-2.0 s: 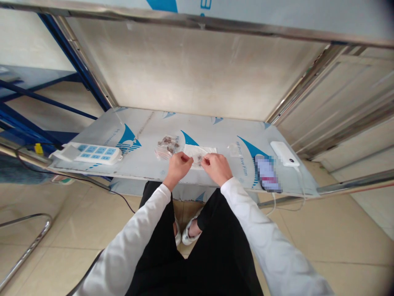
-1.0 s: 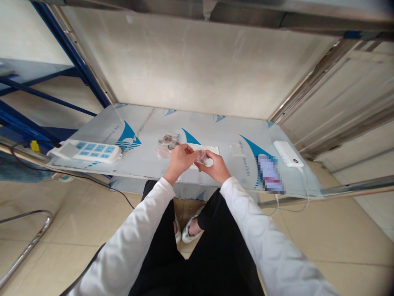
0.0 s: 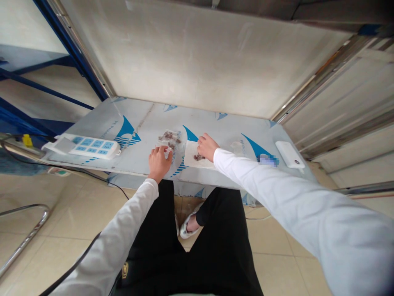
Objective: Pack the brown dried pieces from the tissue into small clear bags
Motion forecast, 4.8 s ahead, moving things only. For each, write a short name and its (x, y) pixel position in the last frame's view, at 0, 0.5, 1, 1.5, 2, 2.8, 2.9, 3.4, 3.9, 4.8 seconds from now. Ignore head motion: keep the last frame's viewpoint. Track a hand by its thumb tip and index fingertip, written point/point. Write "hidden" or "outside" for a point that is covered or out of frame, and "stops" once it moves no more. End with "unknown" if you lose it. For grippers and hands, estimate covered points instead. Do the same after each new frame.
small clear zip bag: (199, 152) (235, 148) (238, 152) stops
small clear zip bag: hidden (166, 149) (165, 147) (206, 175) (211, 181) (211, 184) (211, 180) (209, 171) (206, 180) (205, 179)
left hand: (171, 152)/(168, 149) (164, 150)/(158, 152) (161, 144)/(157, 145) (202, 169)/(204, 171) (213, 178)/(211, 178) (213, 179)/(210, 184) (213, 178)/(210, 182) (210, 176)/(207, 181) (198, 177)/(198, 180) (198, 173)/(202, 172)
right hand: (198, 151)/(198, 156) (228, 148)/(242, 140) (230, 156)/(233, 151) (206, 173)/(204, 168) (212, 174)/(208, 174) (211, 181)/(208, 180) (211, 177)/(209, 178) (208, 182)/(207, 184) (212, 177)/(213, 179) (200, 186)/(202, 167)

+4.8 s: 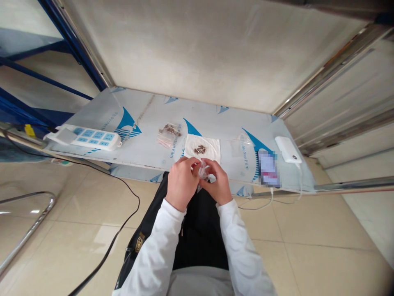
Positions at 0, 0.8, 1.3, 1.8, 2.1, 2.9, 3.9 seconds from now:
small clear zip bag: (204, 171) (199, 166) (204, 144) (202, 144) (200, 143) (231, 142) (232, 148)
left hand: (198, 166)/(201, 164) (194, 161)/(194, 159) (187, 159)/(187, 161) (184, 159)/(185, 162) (188, 161)/(188, 165) (181, 161)/(180, 164) (160, 141)/(153, 134)
right hand: (199, 177)/(201, 160) (195, 171)/(198, 157) (212, 146)/(207, 143) unknown

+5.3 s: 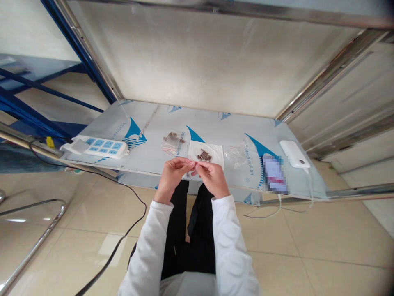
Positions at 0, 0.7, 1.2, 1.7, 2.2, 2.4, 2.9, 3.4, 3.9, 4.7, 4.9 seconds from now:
small clear zip bag: (193, 169) (198, 166) (206, 154) (206, 149) (205, 150) (205, 150) (205, 149) (222, 145) hidden hidden hidden
left hand: (195, 164)/(192, 163) (196, 160)/(197, 162) (188, 155)/(187, 155) (180, 158)/(180, 160) (183, 161)/(183, 164) (185, 163)/(185, 166) (182, 165)/(181, 167) (181, 165)/(181, 168) (173, 154)/(172, 147) (166, 148)/(160, 147) (169, 143)/(162, 147)
right hand: (195, 165)/(189, 167) (189, 178)/(197, 156) (205, 159)/(205, 150) (211, 147)/(209, 148) (210, 145)/(209, 148) (210, 147)/(208, 149) (214, 147)/(208, 146) (219, 149)/(216, 140) (225, 157)/(229, 148) (228, 152)/(233, 145) (218, 151)/(222, 142)

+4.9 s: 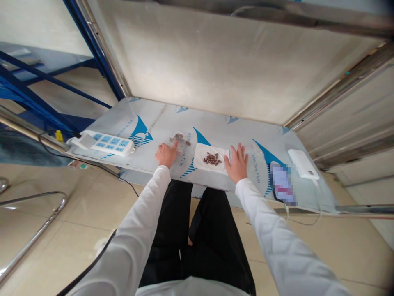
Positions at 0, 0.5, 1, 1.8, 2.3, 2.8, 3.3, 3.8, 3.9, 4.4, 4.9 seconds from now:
small clear zip bag: (179, 143) (181, 145) (195, 166) (208, 179) (222, 179) (216, 180) (218, 156) (209, 153) (209, 153) (236, 149) (251, 161)
left hand: (176, 144)/(168, 147) (175, 142)/(174, 143) (197, 159)/(197, 159) (209, 174)/(208, 177) (219, 176)/(215, 176) (205, 177)/(208, 179) (187, 162)/(187, 166) (177, 164)/(176, 168) (176, 165)/(176, 169) (175, 163)/(175, 166) (178, 148)/(173, 152)
right hand: (226, 156)/(230, 147) (199, 152)/(195, 148) (195, 163)/(193, 160) (210, 177)/(209, 183) (220, 187)/(224, 160) (213, 186)/(214, 175) (219, 160)/(219, 153) (215, 153)/(211, 151) (216, 153)/(211, 151) (231, 154)/(235, 145) (248, 166)/(255, 158)

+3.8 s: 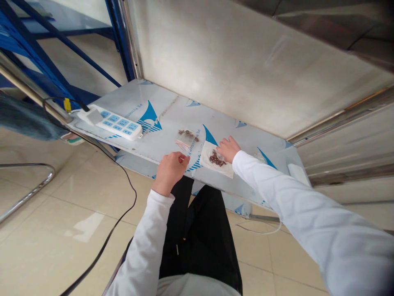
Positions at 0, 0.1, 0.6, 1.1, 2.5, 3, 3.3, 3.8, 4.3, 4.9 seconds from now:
small clear zip bag: (217, 153) (217, 153) (244, 154) (258, 168) hidden hidden hidden hidden hidden hidden
small clear zip bag: hidden hidden hidden (187, 142) (226, 179) (227, 175) (232, 172) (237, 174) (223, 165) (212, 173)
left hand: (188, 158)/(186, 162) (188, 159)/(185, 163) (185, 157)/(183, 160) (187, 143)/(181, 145) (227, 182)/(220, 184) (223, 175)/(221, 179) (222, 170)/(220, 174) (229, 172)/(226, 175) (214, 165)/(210, 169) (207, 167)/(204, 172)
right hand: (224, 154)/(220, 151) (225, 154)/(220, 151) (238, 158)/(243, 150) (256, 172)/(263, 166) (227, 174)/(218, 172) (225, 172)/(221, 167) (236, 176)/(234, 163) (224, 179)/(232, 162) (219, 172)/(223, 162) (217, 164)/(212, 168)

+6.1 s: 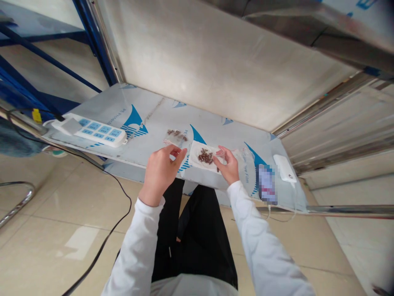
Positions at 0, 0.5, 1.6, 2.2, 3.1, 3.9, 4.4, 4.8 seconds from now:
small clear zip bag: (219, 161) (209, 152) (238, 159) hidden hidden hidden hidden hidden
small clear zip bag: hidden hidden (171, 143) (201, 161) (211, 170) (210, 166) (209, 154) (209, 152)
left hand: (186, 151)/(182, 156) (175, 156)/(173, 160) (170, 144)/(166, 145) (208, 161)/(204, 162) (209, 166)/(205, 169) (206, 165)/(205, 164) (182, 151)/(177, 168) (172, 157)/(175, 163)
right hand: (213, 157)/(217, 147) (214, 158)/(209, 152) (252, 149)/(261, 145) (201, 154)/(198, 154) (216, 166)/(214, 170) (204, 175)/(208, 162) (210, 158)/(210, 150) (212, 153)/(209, 150)

